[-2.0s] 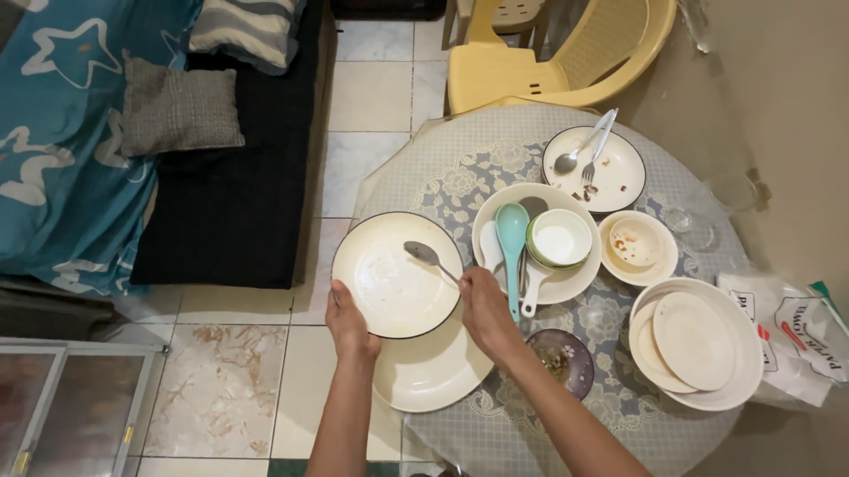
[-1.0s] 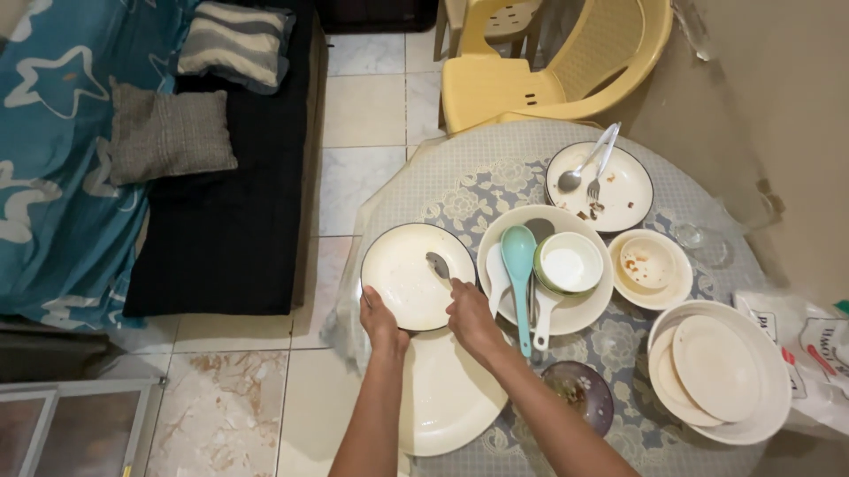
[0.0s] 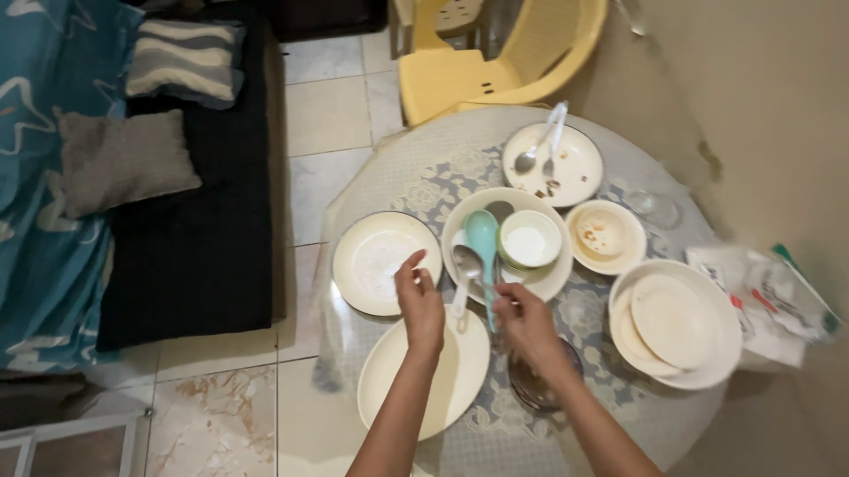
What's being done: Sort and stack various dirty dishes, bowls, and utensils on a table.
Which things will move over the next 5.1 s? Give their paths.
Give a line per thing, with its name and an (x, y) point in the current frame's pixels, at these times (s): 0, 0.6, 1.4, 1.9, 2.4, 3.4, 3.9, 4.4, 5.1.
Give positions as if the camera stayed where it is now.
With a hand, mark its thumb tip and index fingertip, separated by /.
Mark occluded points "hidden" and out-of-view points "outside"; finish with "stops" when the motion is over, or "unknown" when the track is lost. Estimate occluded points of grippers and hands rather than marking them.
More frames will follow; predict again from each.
metal spoon: (480, 276) (563, 360) (566, 374) (559, 366) stops
black-rimmed plate with food stains: (553, 164) (553, 164) (553, 164) (553, 164) (553, 164) (536, 172) (542, 145) (532, 188) (511, 262)
metal fork: (553, 147) (553, 147) (553, 147) (553, 147) (553, 147) (553, 147) (552, 116) (544, 164) (529, 238)
metal spoon: (539, 142) (539, 142) (539, 142) (539, 142) (539, 142) (539, 142) (533, 113) (523, 152) (507, 226)
left hand: (425, 271)/(422, 252) (504, 314)/(510, 296) (513, 322)/(513, 304) (517, 266)/(513, 249) (507, 200)/(498, 185) (483, 184)/(479, 184) (484, 160)/(485, 157) (466, 190)/(460, 186) (438, 262)/(437, 248)
right hand: (500, 303)/(495, 291) (597, 369)/(585, 359) (583, 346)/(577, 335) (580, 281)/(578, 270) (583, 224)/(586, 207) (577, 193)/(579, 195) (587, 170)/(589, 168) (580, 221)/(576, 215) (573, 258)/(577, 245)

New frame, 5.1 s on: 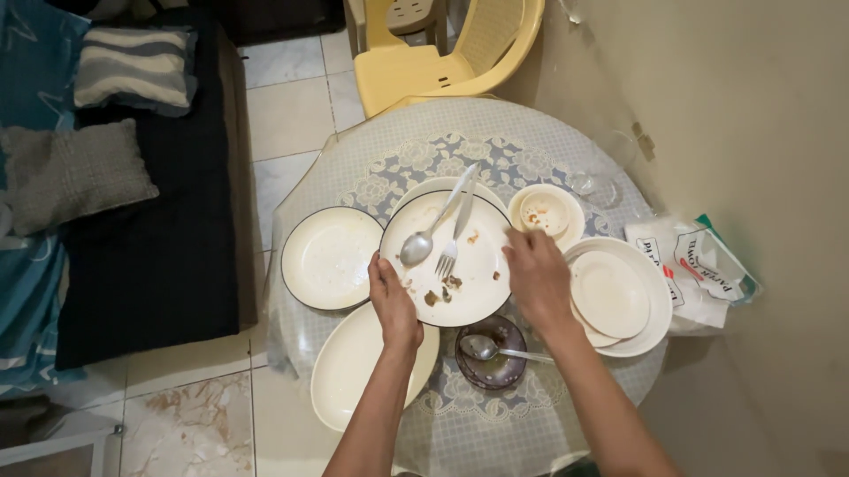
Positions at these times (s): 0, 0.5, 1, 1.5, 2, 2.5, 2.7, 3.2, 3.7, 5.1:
black-rimmed plate with food stains: (447, 258) (439, 269) (383, 272) (370, 272) (392, 267) (442, 271) (429, 269) (373, 289) (369, 284) (440, 296)
metal fork: (456, 233) (449, 256) (474, 212) (457, 209) (438, 206) (416, 202) (416, 202) (416, 202) hidden hidden
metal spoon: (435, 223) (429, 234) (374, 244) (358, 246) (384, 239) (436, 248) (437, 237) (448, 230) (439, 242) (435, 224)
left hand: (381, 262)/(383, 249) (371, 268)/(375, 253) (319, 284)/(321, 272) (305, 289)/(308, 275) (325, 276)/(330, 263) (376, 265)/(381, 252) (364, 267)/(369, 255) (309, 300)/(311, 290) (304, 296)/(308, 283) (374, 287)/(393, 281)
right hand: (506, 251)/(509, 239) (468, 242)/(463, 235) (483, 233)/(483, 232) (445, 268)/(446, 265) (480, 245)/(476, 232) (465, 249)/(463, 237) (464, 242)/(466, 235) (461, 257)/(461, 243) (451, 278)/(454, 280) (525, 357)/(524, 348)

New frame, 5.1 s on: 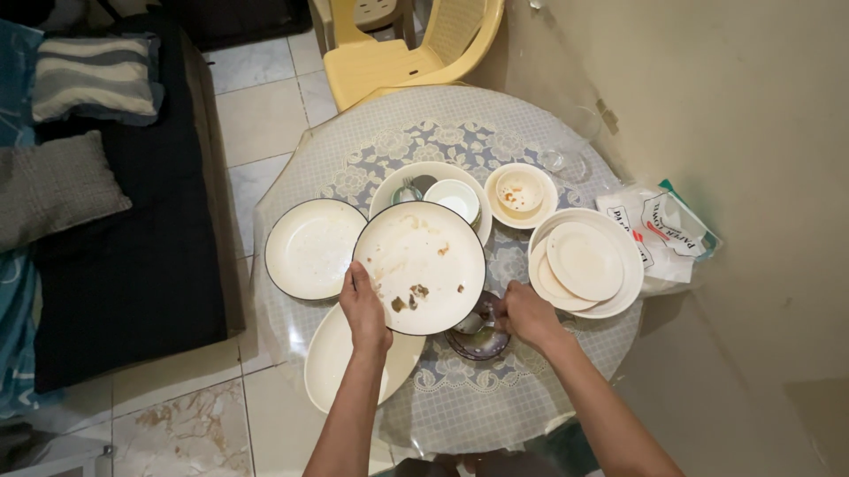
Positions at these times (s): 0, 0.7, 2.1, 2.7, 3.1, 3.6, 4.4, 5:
metal spoon: (483, 322) (493, 327) (447, 278) (477, 263) (469, 264) (503, 249) (492, 259) (496, 288)
black-rimmed plate with food stains: (418, 268) (404, 263) (459, 265) (448, 261) (453, 258) (449, 259) (447, 257) (458, 262)
left hand: (354, 265)/(373, 260) (342, 267)/(357, 258) (392, 251)/(400, 239) (392, 253)/(392, 239) (397, 248)/(397, 235) (396, 251)/(393, 239) (393, 250)/(390, 236) (404, 251)/(402, 238)
right hand: (504, 324)/(502, 317) (516, 324)/(513, 316) (490, 283)/(458, 267) (517, 277)/(486, 263) (513, 280)/(479, 263) (533, 272)/(508, 255) (531, 281)/(500, 263) (526, 298)/(501, 281)

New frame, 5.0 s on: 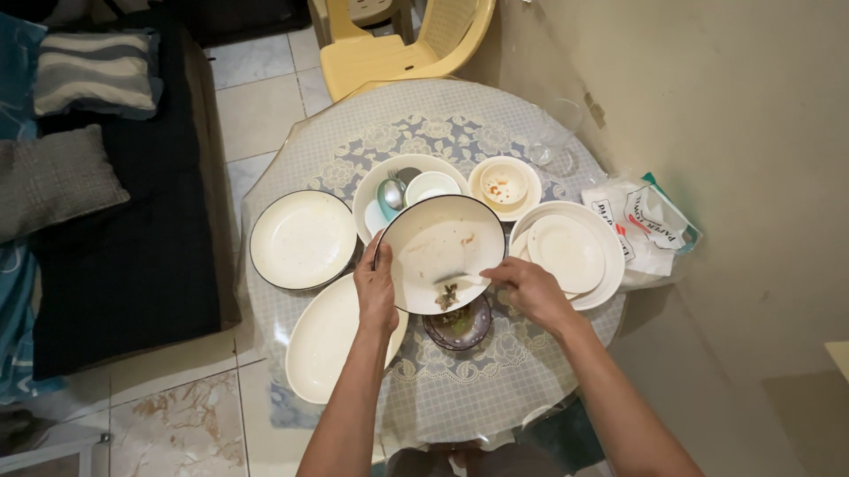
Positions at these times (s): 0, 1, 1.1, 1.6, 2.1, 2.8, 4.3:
metal spoon: (470, 278) (483, 266) (480, 277) (483, 297) (475, 308) (472, 284) (487, 324)
left hand: (386, 243)/(387, 231) (402, 247)/(399, 235) (403, 246)/(402, 235) (401, 245)/(398, 230) (380, 239)/(377, 228) (395, 240)/(391, 228) (360, 255)/(388, 248)
right hand: (506, 291)/(482, 274) (522, 283)/(500, 268) (515, 290)/(495, 277) (519, 309)/(492, 294) (503, 314)/(494, 307) (497, 290)/(486, 281) (501, 252)/(493, 240)

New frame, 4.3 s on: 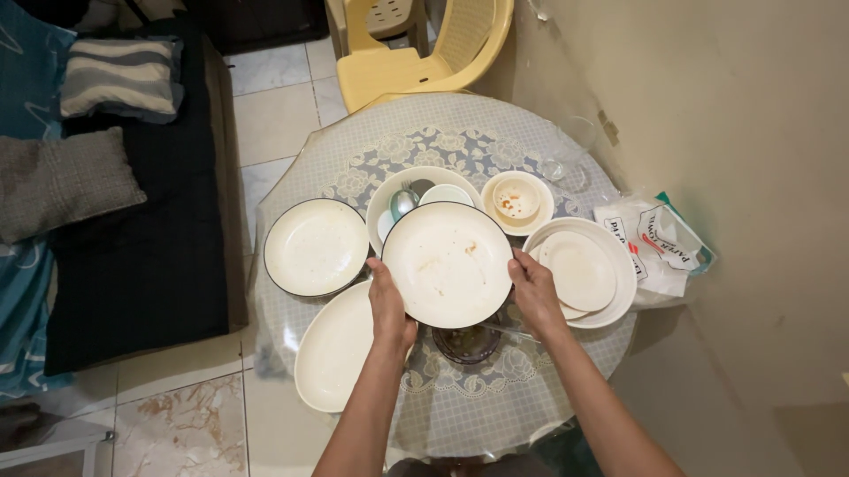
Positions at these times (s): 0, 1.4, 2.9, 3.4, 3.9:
black-rimmed plate with food stains: (447, 264) (308, 259) (314, 256) (317, 251) (311, 249)
left hand: (370, 261)/(397, 255) (242, 274)/(258, 266) (270, 273)/(267, 270) (304, 270)/(270, 262) (366, 235)/(356, 217)
right hand: (509, 262)/(501, 250) (368, 241)/(365, 233) (373, 251)/(372, 236) (374, 256)/(368, 237) (415, 242)/(410, 231)

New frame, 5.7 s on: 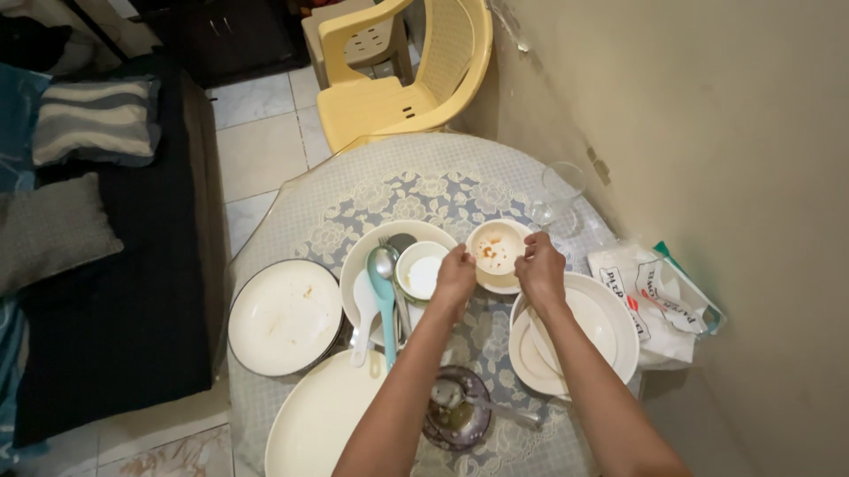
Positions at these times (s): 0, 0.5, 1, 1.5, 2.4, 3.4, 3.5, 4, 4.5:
metal spoon: (479, 403) (479, 403) (459, 397) (467, 397) (452, 340) (457, 386) stops
small cream bowl with crumbs: (499, 248) (450, 299) (419, 333) (411, 340) (430, 345) (427, 334) (426, 331) (431, 319) (429, 267)
left hand: (472, 256)/(465, 246) (419, 294)/(429, 275) (393, 329)/(402, 304) (388, 335)/(396, 308) (408, 336)/(420, 309) (399, 327)/(409, 312) (399, 324)/(408, 308) (403, 308)/(409, 293) (403, 268)/(406, 257)
right hand: (521, 258)/(528, 242) (476, 306)/(483, 291) (475, 405)/(481, 375) (492, 397)/(480, 381) (505, 371)/(476, 335) (483, 374)/(472, 361) (480, 360)/(467, 337) (461, 322)/(460, 303) (461, 269)/(461, 253)

